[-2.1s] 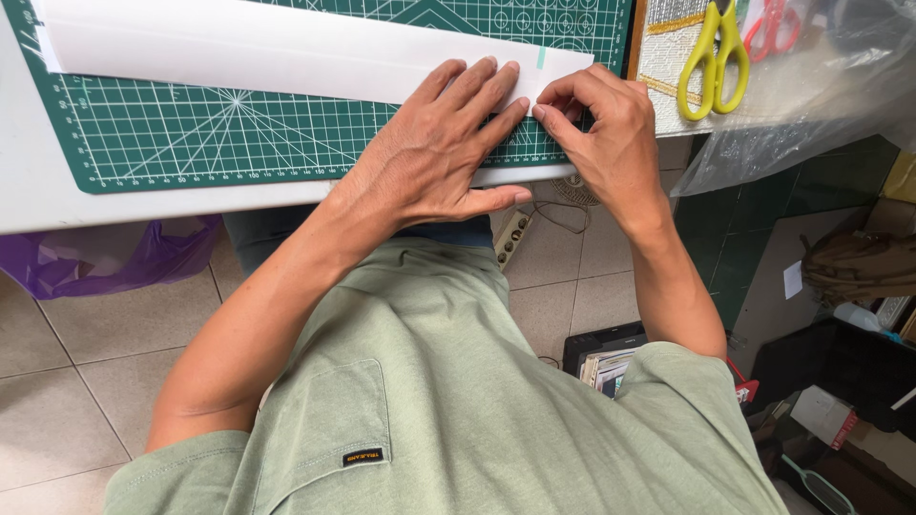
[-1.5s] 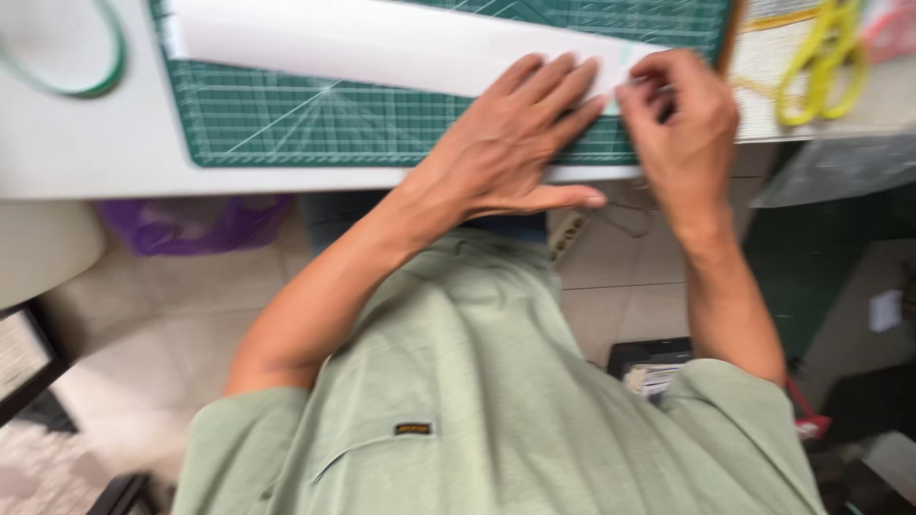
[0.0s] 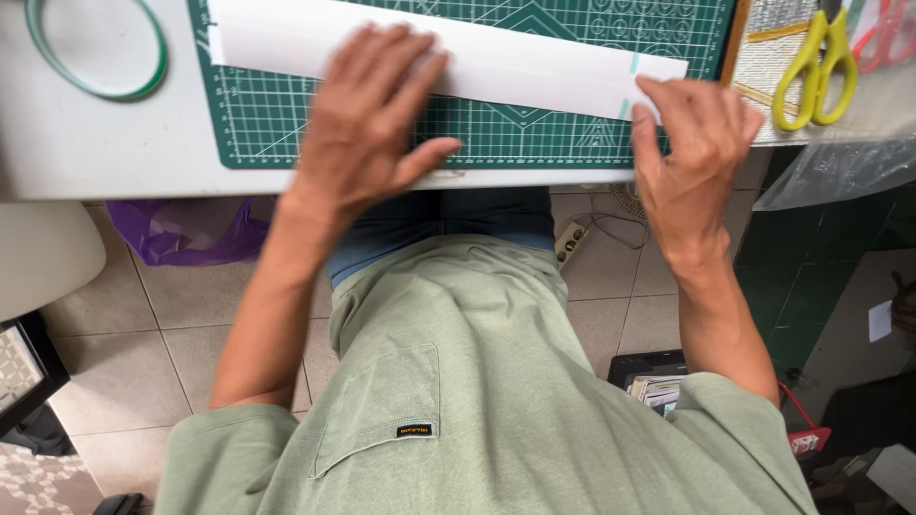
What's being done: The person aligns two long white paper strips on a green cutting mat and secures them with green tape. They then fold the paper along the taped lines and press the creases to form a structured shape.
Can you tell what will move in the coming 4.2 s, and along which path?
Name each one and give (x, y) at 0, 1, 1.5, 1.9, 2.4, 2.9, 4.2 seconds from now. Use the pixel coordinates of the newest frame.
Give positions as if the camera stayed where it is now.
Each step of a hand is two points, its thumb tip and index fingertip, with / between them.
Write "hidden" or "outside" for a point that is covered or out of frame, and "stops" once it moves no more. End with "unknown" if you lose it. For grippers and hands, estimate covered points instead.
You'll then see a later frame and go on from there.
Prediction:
left hand: (474, 145)/(443, 52) (467, 197)/(451, 63) (467, 193)/(452, 64) (466, 196)/(453, 67) (468, 192)/(449, 63) (441, 118)/(432, 69) (436, 103)/(434, 82)
right hand: (636, 111)/(637, 87) (497, 2)/outside (478, 25)/(465, 11) (486, 17)/(463, 5) (481, 90)/(426, 16) (501, 92)/(486, 66) (458, 88)/(470, 80)

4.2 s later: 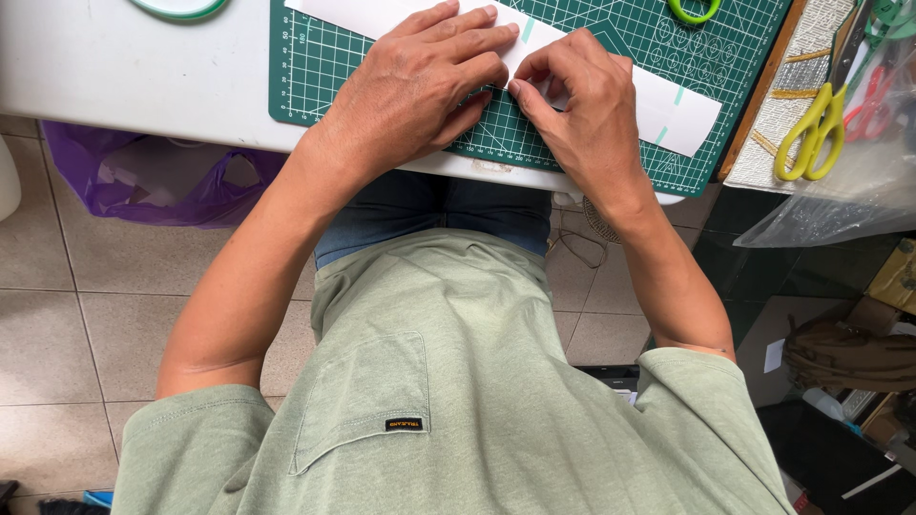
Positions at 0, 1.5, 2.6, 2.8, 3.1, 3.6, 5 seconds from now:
taped long white paper strips: (504, 50) (525, 47) (503, 31) stops
left hand: (487, 97)/(492, 76) (439, 75)/(396, 19) (394, 92)/outside (396, 91)/outside (396, 90)/outside (391, 87)/outside (394, 88)/outside
right hand: (510, 87)/(524, 82) (538, 80)/(536, 43) outside outside outside outside outside

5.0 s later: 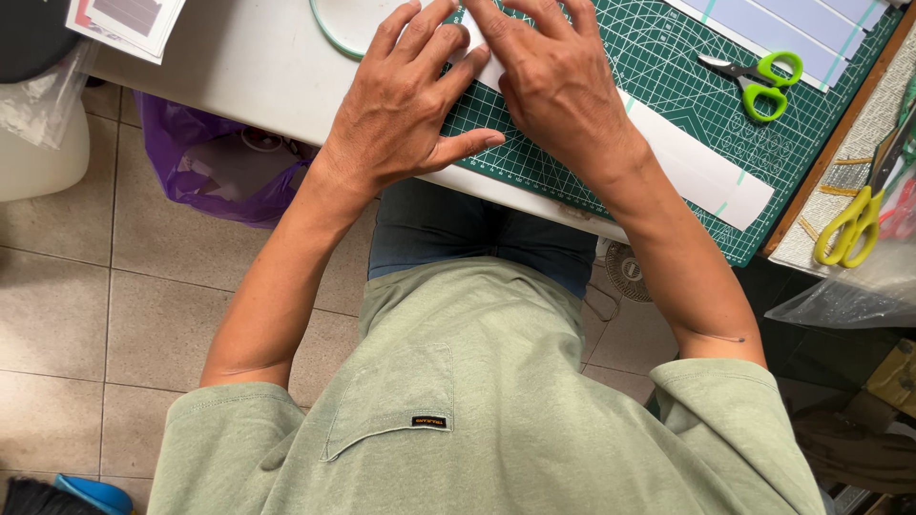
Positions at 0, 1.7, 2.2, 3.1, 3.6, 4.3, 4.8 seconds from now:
left hand: (505, 144)/(470, 54) (461, 44)/(459, 25) (467, 55)/(466, 24) (473, 52)/(466, 26) (470, 52)/(468, 21) (461, 58)/(463, 28) (464, 61)/(464, 22)
right hand: (515, 47)/outside (501, 108)/(476, 79) (498, 110)/(471, 74) (467, 56)/(480, 54) (469, 50)/(480, 46) (477, 40)/(491, 38) (481, 42)/(488, 37)

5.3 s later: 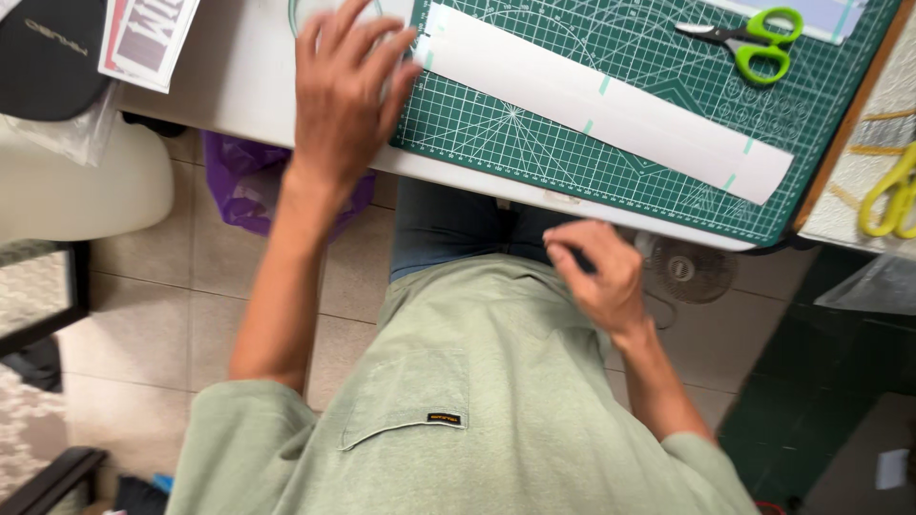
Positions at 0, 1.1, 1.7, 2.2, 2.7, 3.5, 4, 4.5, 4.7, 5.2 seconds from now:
taped long white paper strips: (601, 106) (601, 106) (601, 106) (597, 111) (586, 123) (540, 184) (577, 172) (568, 109) (568, 117) (555, 122)
left hand: (417, 68)/(410, 39) (408, 110)/(398, 48) (448, 123)/(434, 74) (541, 196)/(533, 107) (540, 194)/(533, 119) (500, 207)/(508, 177) (512, 149)/(512, 139) (492, 26)/(492, 5) (527, 140)/(528, 91) (570, 209)/(566, 118)
right hand: (553, 242)/(551, 233) (529, 268)/(527, 252) (536, 282)/(539, 265) (694, 212)/(724, 184) (675, 212)/(716, 160) (654, 250)/(651, 238) (711, 226)/(718, 218) (774, 160)/(796, 129) (784, 200)/(797, 177) (690, 191)/(707, 162)

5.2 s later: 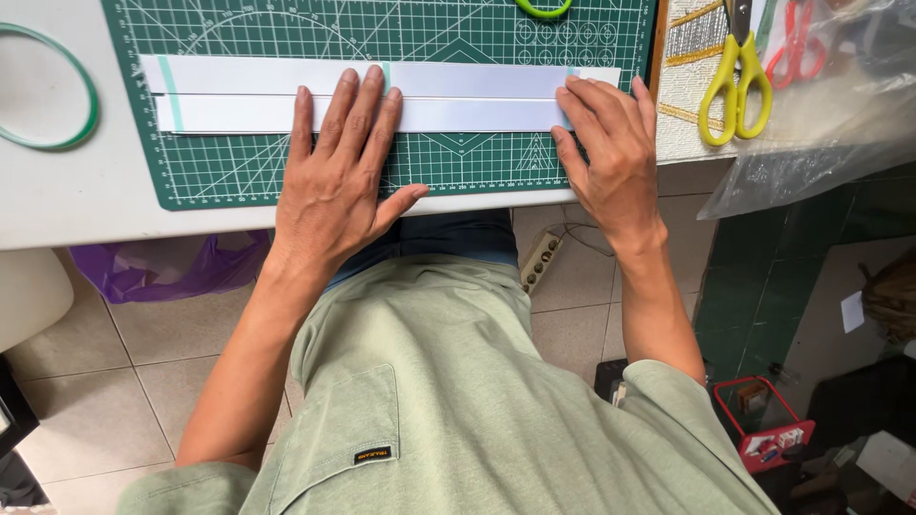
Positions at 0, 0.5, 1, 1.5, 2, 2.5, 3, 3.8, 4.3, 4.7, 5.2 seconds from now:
taped long white paper strips: (386, 97) (379, 102) (377, 108) (379, 107) (385, 108) (386, 108) (387, 104) (386, 102) (402, 92) (408, 93) (415, 91)
left hand: (433, 189)/(393, 91) (477, 155)/(467, 96) (539, 119)/(548, 83) (553, 126)/(555, 86) (560, 125)/(556, 86) (560, 126)/(556, 87) (559, 122)/(558, 82) (559, 118)/(557, 83) (569, 117)/(566, 73) (383, 100)/(385, 74) (401, 111)/(390, 77)
right hand: (555, 129)/(561, 94) (584, 104)/(583, 85) (568, 126)/(576, 95) (580, 103)/(586, 93) (585, 104)/(600, 100) (585, 103)/(601, 100) (588, 104)/(604, 100) (577, 117)/(582, 92) (587, 113)/(588, 83) (591, 114)/(596, 86) (455, 86)/(461, 81)

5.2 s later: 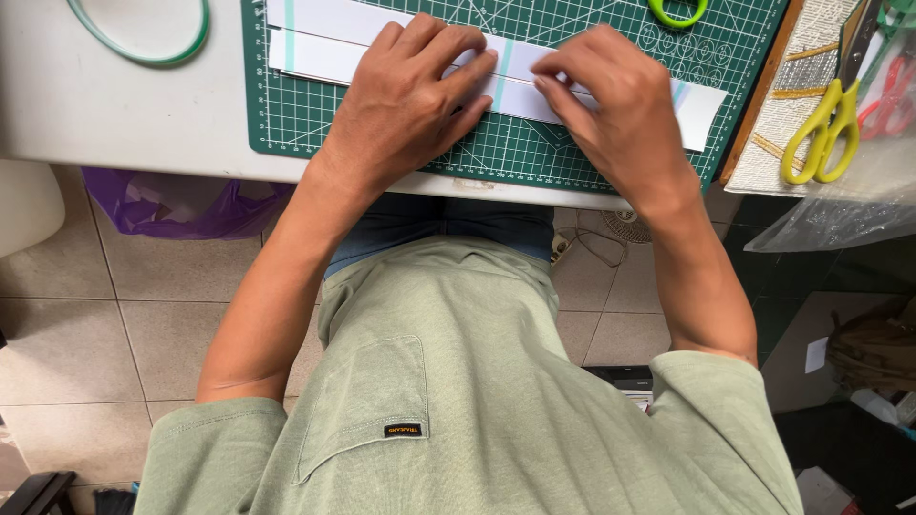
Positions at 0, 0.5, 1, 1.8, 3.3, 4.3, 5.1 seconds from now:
right hand: (540, 78)/(547, 75) (522, 66)/(526, 58) (515, 65)/(541, 65) (540, 82)/(533, 66) (496, 106)/(502, 99) (494, 106)/(514, 109) (524, 73)/(518, 63)

